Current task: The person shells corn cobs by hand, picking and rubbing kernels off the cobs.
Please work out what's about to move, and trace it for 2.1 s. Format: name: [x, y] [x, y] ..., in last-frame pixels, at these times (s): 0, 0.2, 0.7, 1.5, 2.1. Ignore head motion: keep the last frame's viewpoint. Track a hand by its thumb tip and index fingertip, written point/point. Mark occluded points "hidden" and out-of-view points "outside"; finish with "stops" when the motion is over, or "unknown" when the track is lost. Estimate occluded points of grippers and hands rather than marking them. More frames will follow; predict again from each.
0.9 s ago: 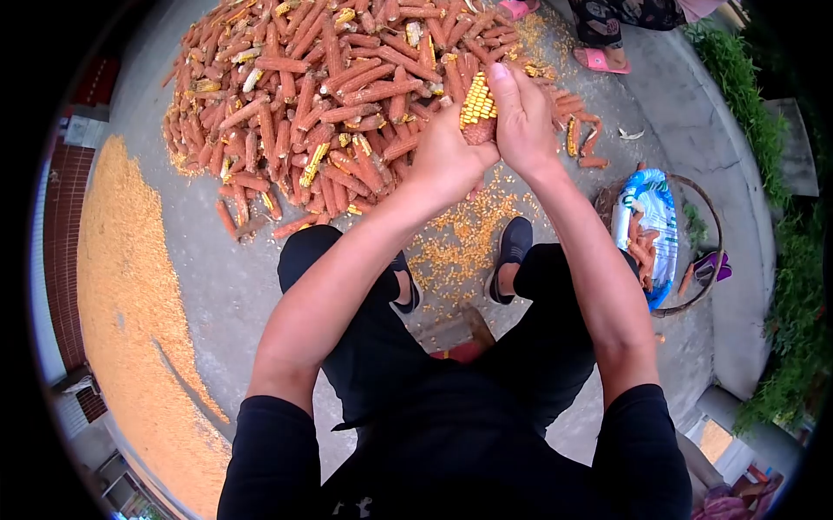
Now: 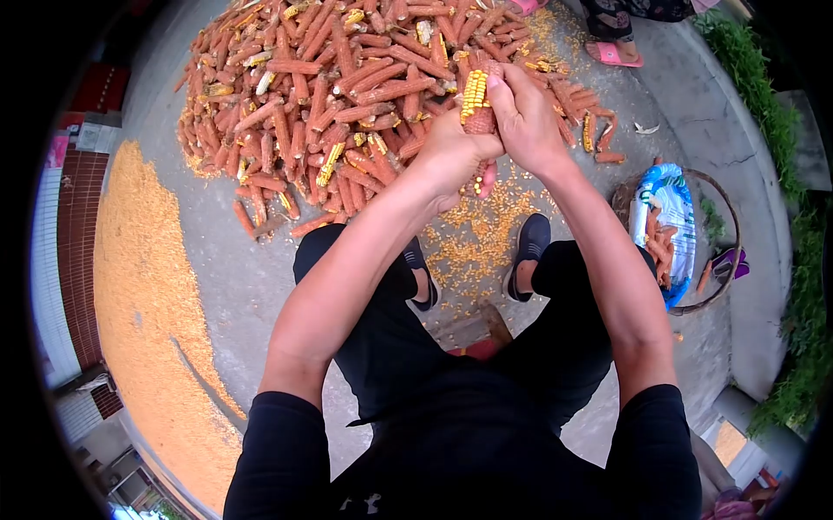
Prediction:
left hand: [505, 147]/[503, 141] [501, 151]/[498, 152] [509, 138]/[504, 130] [507, 124]/[501, 124] [503, 132]/[491, 115]
right hand: [487, 79]/[492, 82] [490, 83]/[491, 79] [500, 83]/[493, 85] [507, 84]/[488, 76] [501, 63]/[489, 84]

